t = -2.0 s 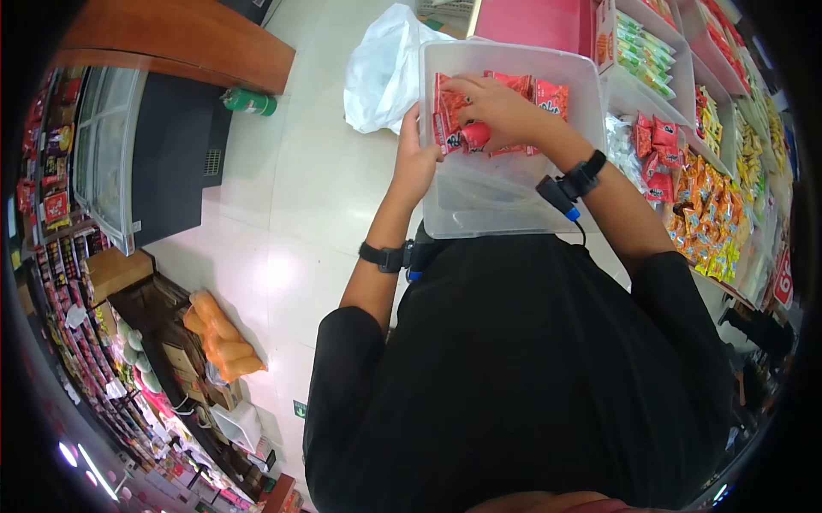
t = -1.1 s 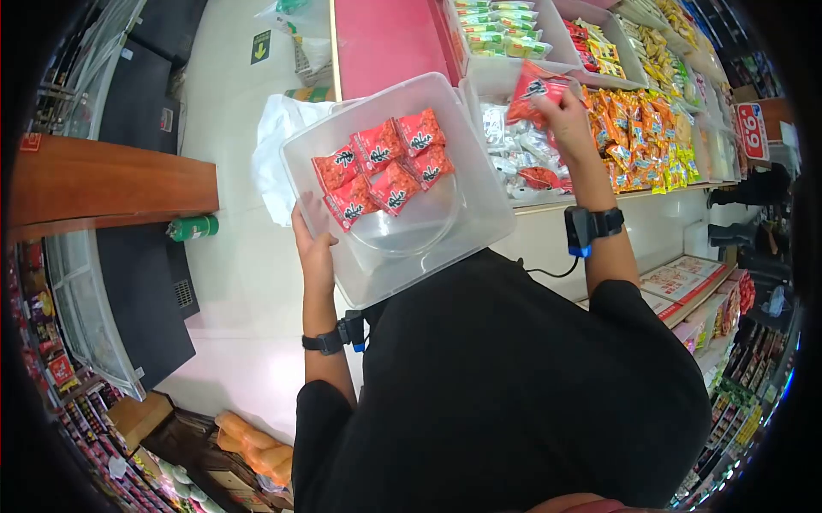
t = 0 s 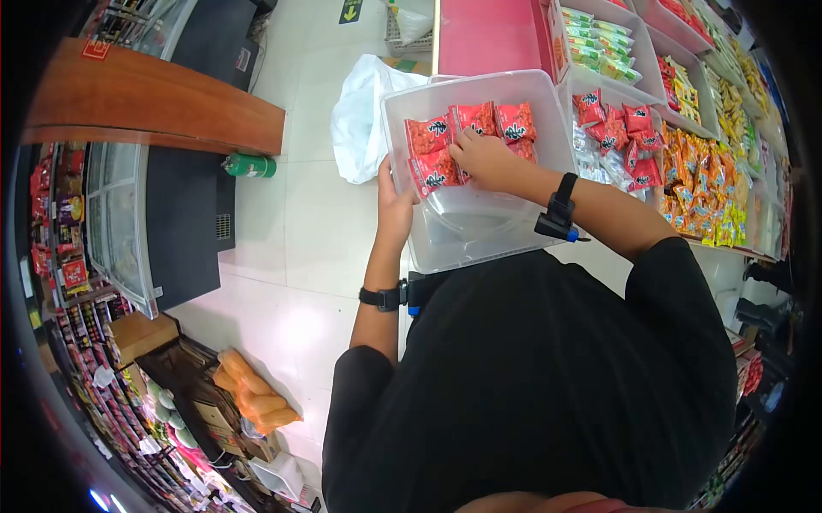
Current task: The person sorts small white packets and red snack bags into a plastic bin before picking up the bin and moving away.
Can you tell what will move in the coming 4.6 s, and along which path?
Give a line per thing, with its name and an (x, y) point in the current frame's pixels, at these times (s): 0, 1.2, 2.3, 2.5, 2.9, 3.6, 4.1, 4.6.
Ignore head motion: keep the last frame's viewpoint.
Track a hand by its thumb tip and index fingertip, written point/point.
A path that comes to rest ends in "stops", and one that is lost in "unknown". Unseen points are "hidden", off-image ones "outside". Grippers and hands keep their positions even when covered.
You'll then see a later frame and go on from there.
red snack bag: (588, 108) (588, 108) (588, 108) (588, 108) (588, 108) (601, 102) (454, 165) (485, 143)
right hand: (474, 177)/(460, 156) (670, 133)/(671, 124) (443, 121)/(447, 116) (443, 114)/(449, 107) (592, 87)/(594, 84) (612, 92)/(615, 90) (466, 146)/(467, 143) (513, 133)/(510, 129)

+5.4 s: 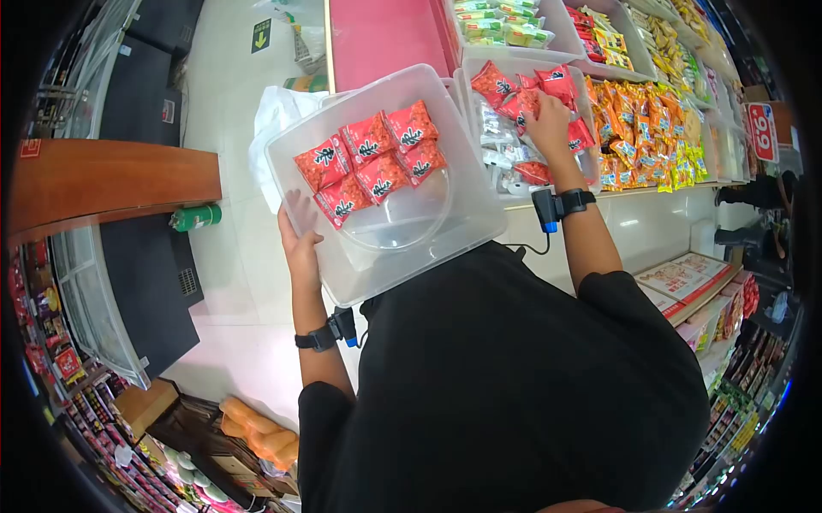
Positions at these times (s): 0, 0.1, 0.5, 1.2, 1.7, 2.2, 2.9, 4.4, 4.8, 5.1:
clear plastic bin: (387, 183) (386, 183) (386, 183) (384, 184) (381, 187) (371, 196) stops
red snack bag: (556, 85) (556, 85) (556, 85) (552, 85) (544, 72) (339, 212) (327, 202) stops
red snack bag: hidden hidden hidden hidden hidden hidden hidden (389, 172) (367, 180) (361, 183)
right hand: (528, 113)/(539, 91) (518, 118)/(531, 90) (509, 120)/(520, 100) (550, 95)/(554, 85) (538, 86)/(539, 66) (367, 193)/(333, 210) (349, 212)/(330, 207) (398, 157)/(414, 159) (369, 189)/(371, 179) (406, 160)/(394, 148)

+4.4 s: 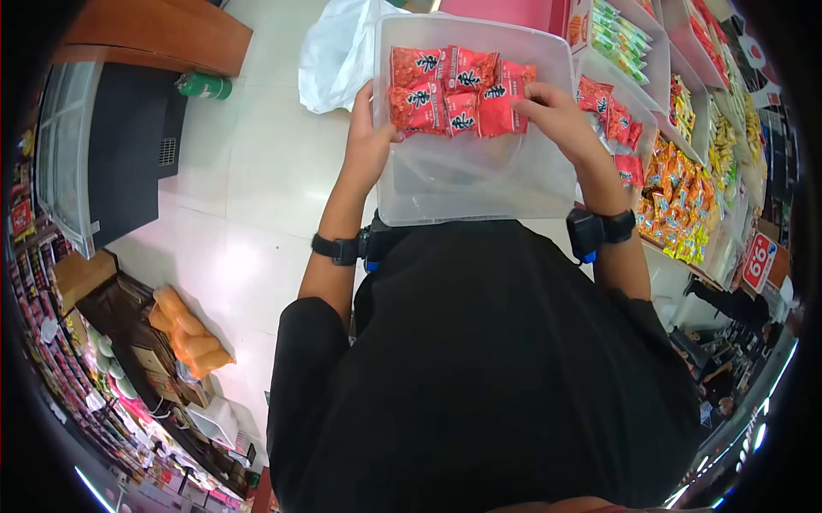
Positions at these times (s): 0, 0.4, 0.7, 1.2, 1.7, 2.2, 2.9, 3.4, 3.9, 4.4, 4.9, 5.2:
red snack bag: (419, 106) (414, 105) (419, 103) (449, 99) (439, 103) (426, 103) (426, 102) (423, 101) (431, 100) (455, 100) (457, 102) (441, 100)
red snack bag: (501, 112) (465, 106) (469, 106) (480, 104) (477, 105) (472, 107) (472, 106) (470, 104) (474, 106) stops
red snack bag: hidden hidden hidden (593, 181) (618, 138) (505, 127) (507, 121) (506, 113) (507, 115) (520, 112) stops
red snack bag: (628, 169) (628, 169) (628, 169) (628, 169) (628, 169) (628, 169) (628, 169) (628, 169) (628, 169) (623, 170) (634, 141) (610, 97)
right hand: (519, 102)/(531, 113) (464, 116)/(469, 108) (533, 110)/(527, 94) (595, 197)/(602, 171) (612, 151)/(626, 124) (524, 150)/(522, 134) (517, 139)/(515, 111) (514, 118)/(504, 94) (524, 125)/(508, 99) (640, 189)/(638, 163) (639, 157)/(641, 145) (621, 111)/(617, 96)

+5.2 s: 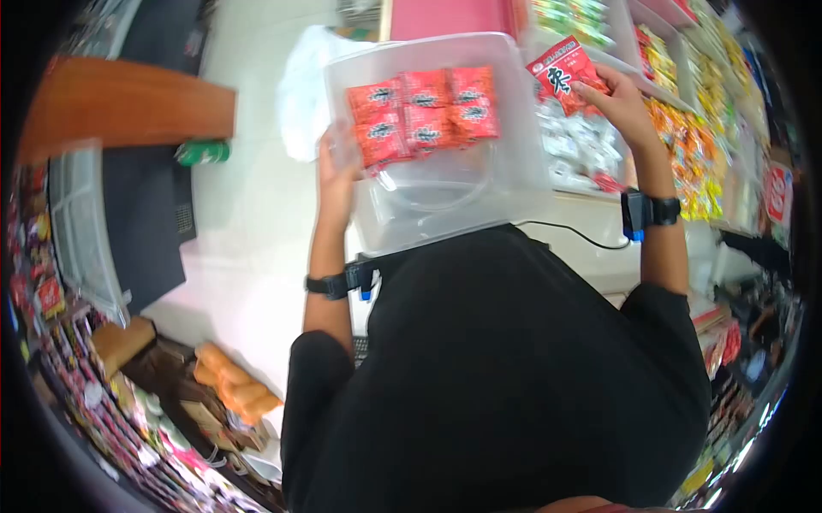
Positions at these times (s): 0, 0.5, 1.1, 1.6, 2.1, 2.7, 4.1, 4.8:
red snack bag: (474, 119) (462, 123) (456, 134) (465, 126) (473, 119) (479, 119) (463, 124) (479, 121)
red snack bag: (565, 74) (417, 83) (366, 101) (364, 103) (374, 95) (377, 96) (366, 101) (375, 98)
red snack bag: (606, 182) hidden hidden hidden hidden (605, 180) (423, 92) (433, 82)
right hand: (574, 86)/(569, 71) (428, 78)/(422, 54) (382, 88)/(378, 71) (380, 114)/(352, 98) (534, 53)/(524, 38) (613, 187)/(611, 176) (452, 84)/(443, 82) (529, 52)/(532, 46)

